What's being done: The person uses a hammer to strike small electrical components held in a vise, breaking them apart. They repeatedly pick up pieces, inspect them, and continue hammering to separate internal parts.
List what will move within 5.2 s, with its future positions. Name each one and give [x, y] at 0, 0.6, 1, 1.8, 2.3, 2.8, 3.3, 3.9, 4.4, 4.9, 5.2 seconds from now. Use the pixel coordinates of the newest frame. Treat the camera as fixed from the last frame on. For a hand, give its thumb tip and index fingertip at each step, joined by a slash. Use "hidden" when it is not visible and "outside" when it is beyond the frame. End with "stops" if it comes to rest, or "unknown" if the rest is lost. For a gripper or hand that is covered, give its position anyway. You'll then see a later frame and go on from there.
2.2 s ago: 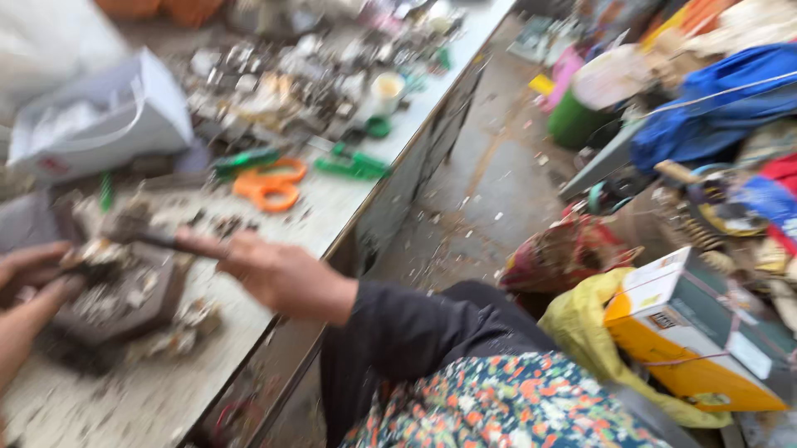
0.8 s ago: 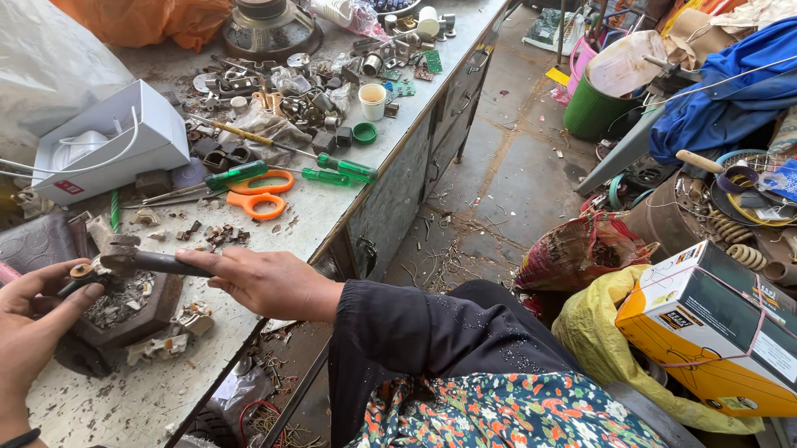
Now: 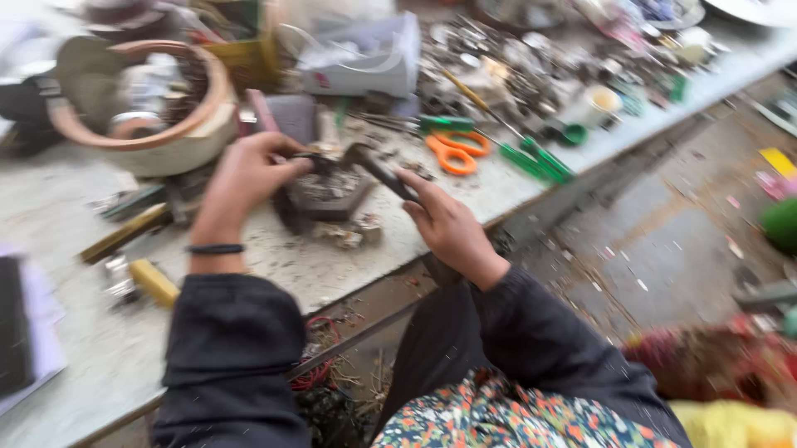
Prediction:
claw hammer with black handle: [394, 183] [403, 171] [404, 170] [400, 168] [400, 168] [398, 168] [398, 168] [399, 170] [395, 175] stops
small black electrical component with copper stud: [319, 161] [323, 145] [316, 144] [311, 145] [305, 145] [297, 146] [298, 145] [303, 145] [307, 141] stops
left hand: [308, 166]/[301, 151] [310, 155]/[303, 144] [307, 151]/[299, 145] [301, 154]/[294, 148] [296, 155]/[288, 151] [292, 159]/[291, 157] [290, 158]/[286, 156] [292, 151]/[288, 148] [298, 146]/[294, 137] [302, 135]/[301, 125] [297, 126]/[297, 124]

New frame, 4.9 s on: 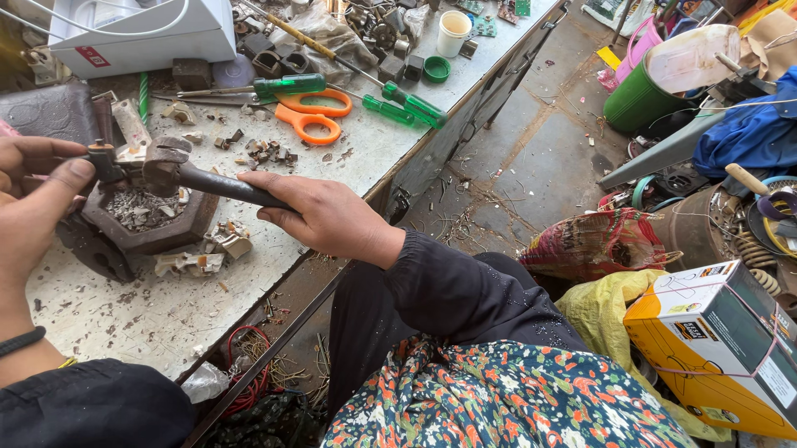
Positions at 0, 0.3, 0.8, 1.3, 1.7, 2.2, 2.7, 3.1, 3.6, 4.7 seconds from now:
claw hammer with black handle: [227, 187] [225, 188] [220, 186] [252, 178] [172, 203] [266, 133] [370, 218] [392, 229] [329, 238] [196, 153]
small black electrical component with copper stud: [110, 163] [104, 168] [108, 173] [123, 175] [138, 176] [119, 171] [119, 174] [110, 176] [131, 180] [157, 167]
left hand: [83, 163]/[79, 151] [67, 155]/[70, 151] [80, 153]/[82, 148] [100, 160]/[92, 150] [115, 161]/[105, 147] [94, 157]/[88, 147] [88, 159]/[85, 147] [101, 166]/[90, 146] [118, 157]/[106, 152] [134, 150]/[126, 151]
right hand: [261, 219]/[239, 172] [259, 218]/[240, 173] [265, 215]/[245, 169] [294, 202]/[289, 149] [269, 228]/[237, 178] [296, 180]/[306, 114] [382, 240]/[377, 200] [393, 260]/[389, 220] [364, 264]/[354, 225] [297, 183]/[262, 134]

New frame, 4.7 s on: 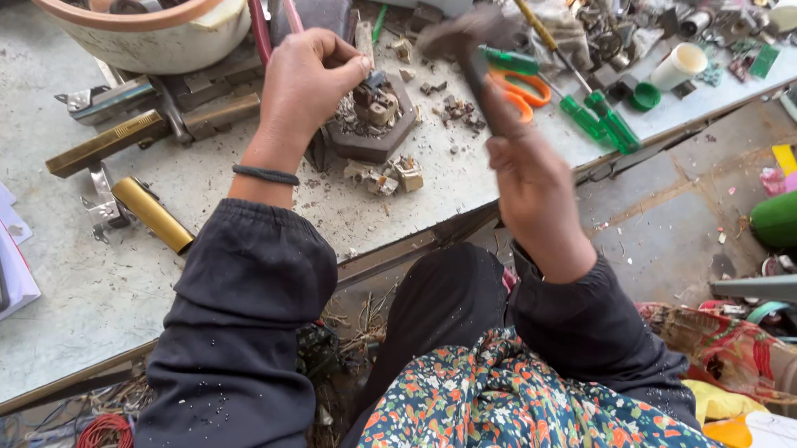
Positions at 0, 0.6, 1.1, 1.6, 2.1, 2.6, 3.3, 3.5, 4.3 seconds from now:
claw hammer with black handle: [483, 87] [465, 96] [582, 71] [611, 64] stops
small black electrical component with copper stud: [372, 85] [375, 75] [366, 51] [352, 59] [343, 24] [365, 26] [362, 29] [358, 27] [309, 9]
left hand: [366, 63]/[355, 61] [366, 58]/[357, 53] [352, 46]/[350, 41] [336, 37]/[345, 36] [316, 17]/[323, 14] [361, 33]/[345, 17] [363, 37]/[357, 3] [364, 38]/[356, 2] [309, 19]/outside
right hand: [496, 149]/[501, 93] [472, 151]/[485, 96] [568, 84]/[578, 42] [451, 51]/[442, 11] [369, 58]/[383, 28] [381, 52]/[386, 36] [382, 47]/[376, 26] [379, 52]/[376, 23] [385, 42]/[384, 10]

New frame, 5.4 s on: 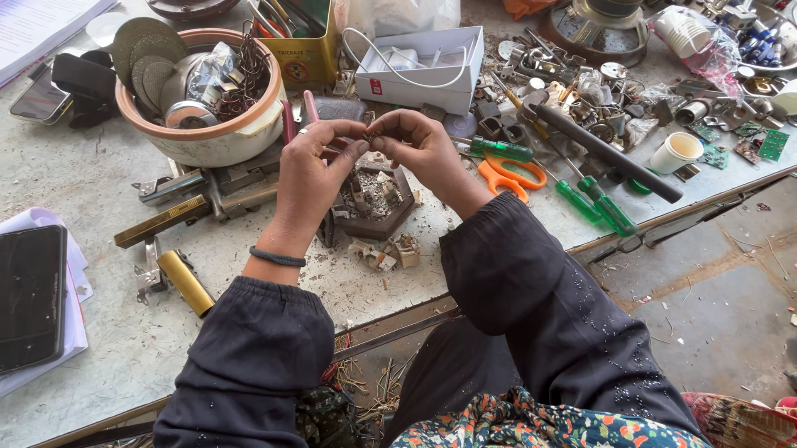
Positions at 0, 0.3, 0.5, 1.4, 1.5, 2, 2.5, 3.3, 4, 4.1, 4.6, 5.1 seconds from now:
left hand: [365, 144]/[364, 130] [362, 142]/[364, 129] [362, 140]/[366, 127] [373, 136]/[374, 126] [372, 132]/[372, 123] [367, 143]/[360, 126] [370, 143]/[364, 135] [371, 150]/[368, 137] [373, 157]/[374, 131] [375, 156]/[376, 130] [350, 172]/[352, 148] [369, 182]/[373, 156]
right hand: [376, 143]/[372, 129] [373, 146]/[371, 116] [373, 143]/[370, 128] [387, 143]/[383, 131] [380, 147]/[376, 131] [376, 137]/[371, 115] [372, 141]/[394, 139] [526, 70]/[535, 62] [381, 162]/[375, 148] [385, 158]/[383, 149] [418, 174]/[415, 169] [379, 211]/[377, 184]

